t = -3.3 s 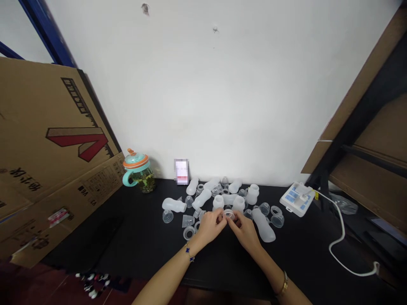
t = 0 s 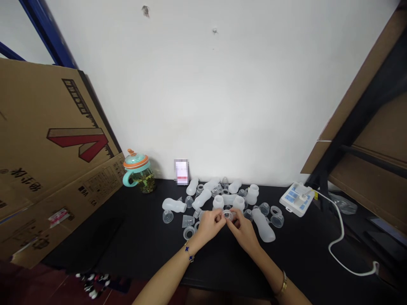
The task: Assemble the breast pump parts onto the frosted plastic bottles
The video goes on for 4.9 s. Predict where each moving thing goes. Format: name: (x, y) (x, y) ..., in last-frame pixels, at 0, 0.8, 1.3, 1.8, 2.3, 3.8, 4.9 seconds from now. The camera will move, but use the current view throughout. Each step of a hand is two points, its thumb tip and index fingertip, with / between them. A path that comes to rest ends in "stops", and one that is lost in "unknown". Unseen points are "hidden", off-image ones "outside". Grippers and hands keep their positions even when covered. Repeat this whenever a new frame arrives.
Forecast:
left hand: (224, 216)/(220, 223) (227, 217)/(227, 216) (227, 218)/(227, 218) (227, 220)/(227, 220) (225, 215)/(224, 217) (224, 214)/(227, 213) (226, 213)/(227, 214)

